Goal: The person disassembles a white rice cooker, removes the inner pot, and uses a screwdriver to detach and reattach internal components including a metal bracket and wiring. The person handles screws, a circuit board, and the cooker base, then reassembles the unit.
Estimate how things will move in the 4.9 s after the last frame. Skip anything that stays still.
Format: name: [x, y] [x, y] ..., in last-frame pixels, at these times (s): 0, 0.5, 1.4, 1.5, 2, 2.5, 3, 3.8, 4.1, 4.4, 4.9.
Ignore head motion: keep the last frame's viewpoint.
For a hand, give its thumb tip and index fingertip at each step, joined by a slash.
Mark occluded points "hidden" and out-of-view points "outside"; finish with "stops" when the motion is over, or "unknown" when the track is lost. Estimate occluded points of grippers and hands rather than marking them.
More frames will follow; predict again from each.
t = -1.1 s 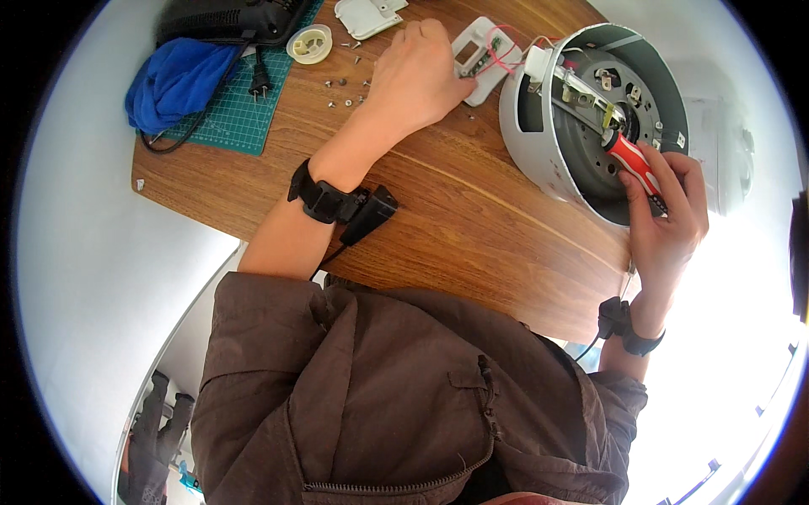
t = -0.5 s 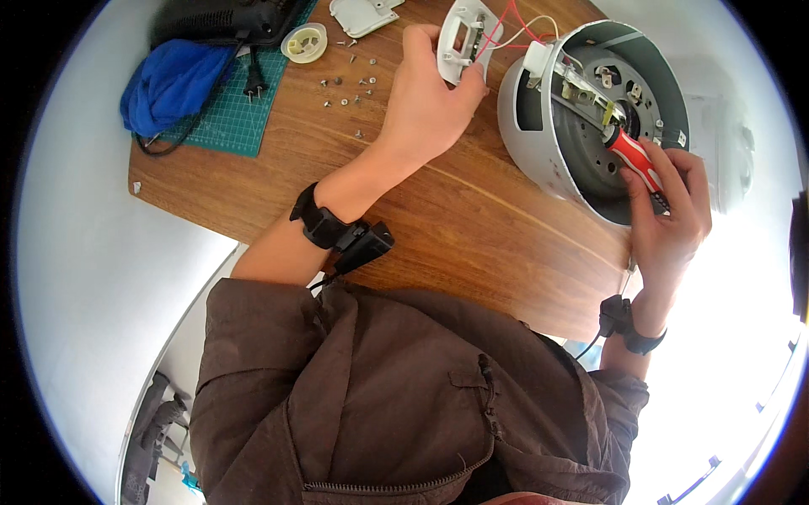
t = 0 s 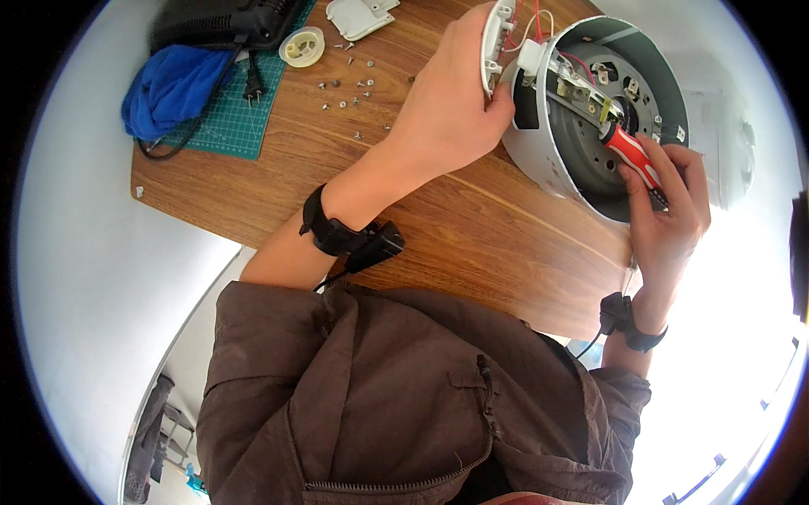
white control panel with circuit board: [497, 44] [526, 56] [512, 59] [512, 60] [517, 65] [521, 67] [519, 67] [520, 67] [522, 66] [527, 67] [531, 65]
left hand: [505, 79]/outside [519, 94]/[538, 4] [517, 87]/[538, 5] [516, 86]/[539, 5] [515, 84]/[555, 14] [515, 84]/[561, 16] [514, 87]/[556, 17] [511, 87]/[548, 14] [512, 88]/[555, 16] [528, 92]/[556, 20] [533, 88]/[564, 18]
right hand: [627, 169]/[641, 138] [624, 168]/[640, 138] [623, 166]/[639, 140] [622, 167]/[638, 140] [622, 167]/[637, 139] [622, 167]/[637, 140] [626, 173]/[645, 149] [640, 177]/[660, 150] [659, 175]/[668, 147] [654, 180]/[666, 154] [661, 183]/[665, 159]

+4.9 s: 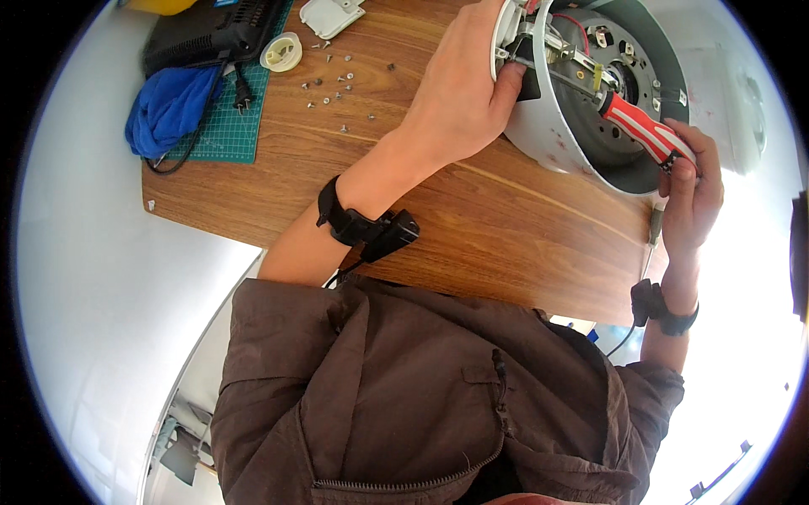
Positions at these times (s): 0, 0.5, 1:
right hand: [670, 152]/[672, 125] [668, 153]/[679, 121] [653, 162]/[669, 129]

